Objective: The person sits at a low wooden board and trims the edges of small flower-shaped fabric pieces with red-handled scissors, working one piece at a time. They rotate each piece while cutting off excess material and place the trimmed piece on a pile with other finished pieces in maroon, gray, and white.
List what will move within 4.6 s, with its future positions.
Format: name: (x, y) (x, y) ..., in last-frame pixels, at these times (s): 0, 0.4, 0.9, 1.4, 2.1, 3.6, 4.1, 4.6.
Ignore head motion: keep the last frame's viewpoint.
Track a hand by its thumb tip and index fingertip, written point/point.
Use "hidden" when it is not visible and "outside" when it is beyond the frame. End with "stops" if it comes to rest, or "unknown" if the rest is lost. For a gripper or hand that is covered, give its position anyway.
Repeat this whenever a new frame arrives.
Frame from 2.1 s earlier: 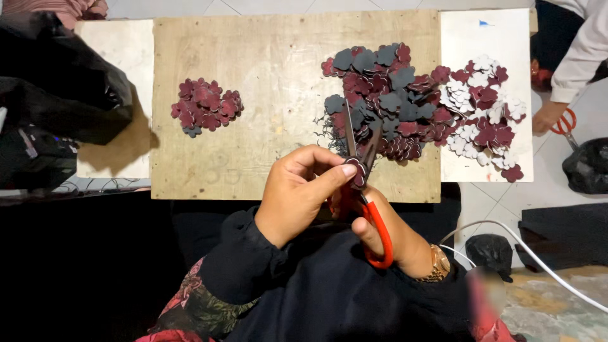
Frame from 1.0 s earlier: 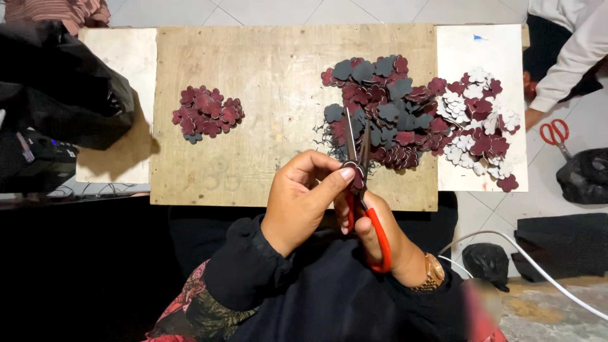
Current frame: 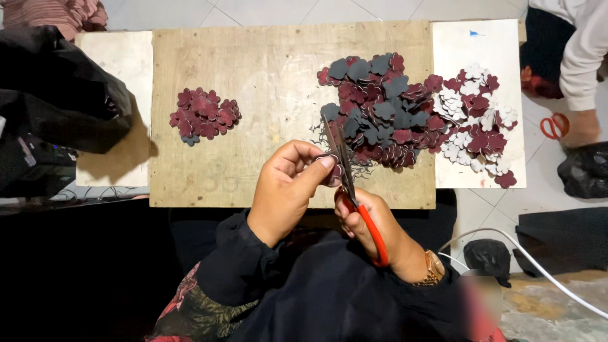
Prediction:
maroon fabric flower piece: (330, 170) (322, 164) (317, 161) (322, 161) (321, 162) (324, 165) (322, 165) (333, 175)
left hand: (325, 161)/(325, 157) (323, 162)/(323, 156) (318, 163)/(321, 145) (325, 167)/(314, 144) (325, 165)/(317, 153) (322, 171)/(305, 134) (317, 171)/(303, 137) (332, 180)/(329, 162)
right hand: (352, 219)/(341, 214) (347, 213)/(344, 218) (344, 226)/(333, 213) (344, 223)/(335, 212) (345, 219)/(340, 215) (347, 230)/(335, 215) (348, 232)/(335, 218) (350, 234)/(327, 206)

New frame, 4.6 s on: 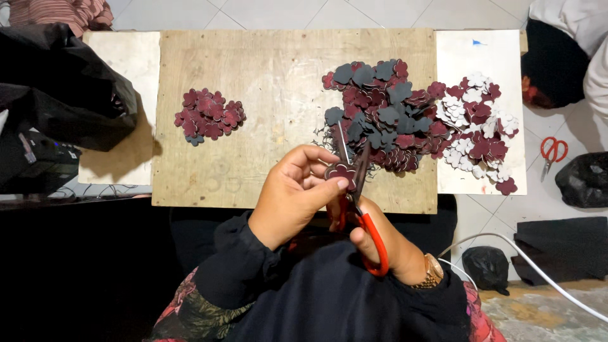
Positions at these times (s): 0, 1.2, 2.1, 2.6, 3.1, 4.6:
maroon fabric flower piece: (340, 177) (348, 183) (347, 178) (341, 176) (332, 174) (312, 158)
left hand: (339, 182)/(336, 164) (343, 182)/(341, 182) (341, 175)/(338, 173) (336, 172)/(334, 170) (329, 166)/(329, 164) (312, 160)/(315, 148)
right hand: (357, 236)/(332, 209) (354, 234)/(330, 195) (364, 227)/(341, 215) (360, 224)/(344, 218) (355, 223)/(344, 221) (340, 213)/(342, 220)

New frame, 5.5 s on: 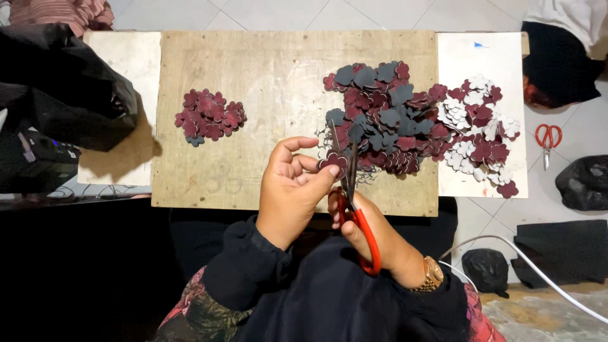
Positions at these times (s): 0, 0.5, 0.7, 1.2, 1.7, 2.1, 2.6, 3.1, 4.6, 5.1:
maroon fabric flower piece: (333, 164) (335, 163) (334, 163) (323, 168) (319, 168) (330, 176) (337, 181) (346, 184) (348, 187) (341, 186)
left hand: (331, 171)/(315, 143) (334, 169)/(318, 144) (332, 169)/(316, 143) (322, 173)/(310, 145) (315, 170)/(299, 139) (326, 178)/(314, 147) (333, 186)/(328, 166) (341, 184)/(341, 179) (342, 184)/(330, 177) (335, 180)/(326, 167)
right hand: (347, 228)/(330, 208) (350, 220)/(334, 212) (353, 221)/(337, 215) (350, 226)/(339, 224) (344, 223)/(339, 229) (349, 233)/(332, 224) (357, 238)/(332, 220) (363, 232)/(333, 211) (363, 228)/(339, 217) (361, 230)/(340, 219)

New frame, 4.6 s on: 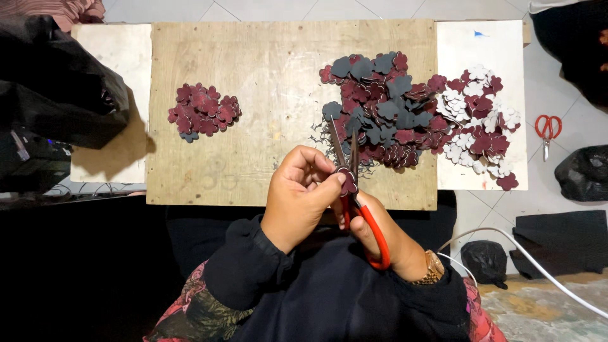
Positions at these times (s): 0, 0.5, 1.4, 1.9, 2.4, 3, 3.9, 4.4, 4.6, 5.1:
large red-handled scissors: (355, 199) (352, 199) (348, 200) (350, 194) (344, 200) (346, 195) (346, 197) stops
maroon fabric flower piece: (345, 181) (338, 181) (328, 180) (317, 168) (320, 164) (327, 163) (322, 160) (322, 155) (319, 155) (327, 168)
left hand: (339, 179)/(327, 171) (332, 175)/(322, 161) (325, 174)/(316, 149) (321, 170)/(320, 160) (319, 168)/(319, 159) (328, 167)/(319, 152) (322, 163)/(307, 138) (319, 164)/(298, 132) (313, 162)/(293, 130) (320, 172)/(305, 140)
right hand: (361, 224)/(337, 212) (359, 225)/(337, 214) (349, 226)/(343, 222) (344, 211)/(341, 213) (343, 229)/(328, 211) (342, 221)/(329, 206) (347, 220)/(337, 217) (346, 220)/(339, 220) (338, 214)/(337, 220) (345, 230)/(330, 217)

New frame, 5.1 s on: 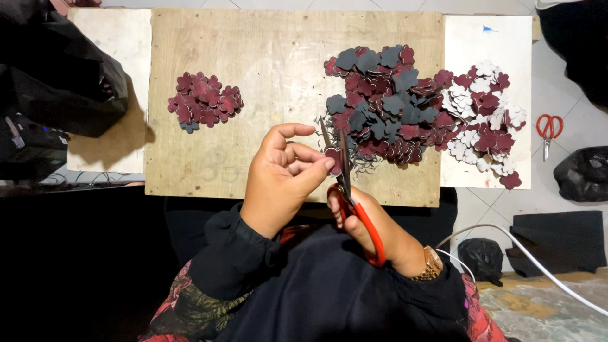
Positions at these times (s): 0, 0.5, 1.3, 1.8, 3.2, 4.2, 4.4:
maroon fabric flower piece: (333, 161) (343, 172) (349, 168) (343, 168) (317, 149) (326, 158) (326, 159)
left hand: (326, 165)/(310, 132) (340, 175)/(337, 167) (342, 171)/(341, 173) (337, 167)/(336, 169) (318, 151)/(316, 134) (328, 162)/(313, 131) (328, 164)/(313, 131)
right hand: (351, 224)/(334, 211) (367, 223)/(334, 207) (363, 215)/(341, 205) (360, 213)/(344, 209) (341, 205)/(343, 212) (350, 221)/(338, 205) (350, 220)/(339, 207)

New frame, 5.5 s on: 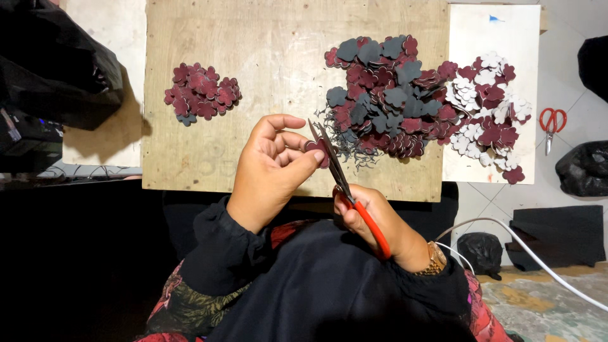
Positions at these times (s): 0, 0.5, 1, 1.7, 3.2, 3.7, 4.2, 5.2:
large red-handled scissors: (347, 192) (361, 184) (347, 190) (344, 191) (351, 190) stops
maroon fabric flower piece: (317, 154) (324, 147) (325, 153) (316, 155) (321, 146) (317, 146) (314, 147) (330, 161)
left hand: (316, 156)/(302, 123) (318, 156)/(307, 126) (317, 152)/(316, 143) (321, 156)/(311, 139) (322, 153)/(308, 126) (317, 152)/(303, 126) (315, 153)/(300, 127) (329, 158)/(327, 149)
right hand: (346, 217)/(344, 215) (372, 207)/(342, 203) (355, 214)/(332, 210) (345, 219)/(328, 204) (349, 211)/(341, 209) (345, 210)/(340, 212) (342, 210)/(340, 213) (354, 215)/(329, 200)

